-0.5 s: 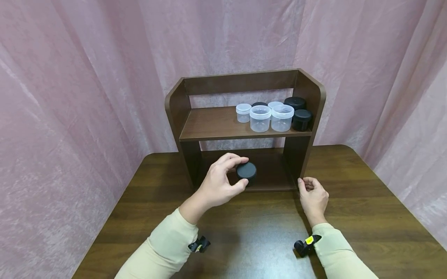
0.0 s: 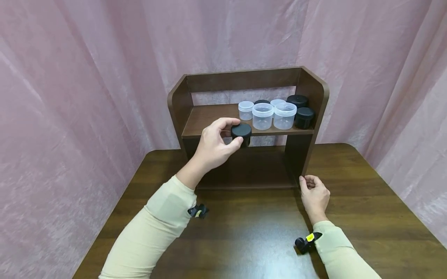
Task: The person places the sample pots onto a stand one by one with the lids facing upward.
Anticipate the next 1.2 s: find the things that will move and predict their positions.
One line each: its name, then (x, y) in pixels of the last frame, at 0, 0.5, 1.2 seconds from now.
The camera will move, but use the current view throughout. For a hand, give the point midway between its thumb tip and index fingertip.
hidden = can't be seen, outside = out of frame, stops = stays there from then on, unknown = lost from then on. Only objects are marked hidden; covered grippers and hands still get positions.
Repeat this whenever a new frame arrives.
small black sample pot: (241, 134) (241, 120) (243, 119)
left hand: (238, 131) (239, 116) (241, 115)

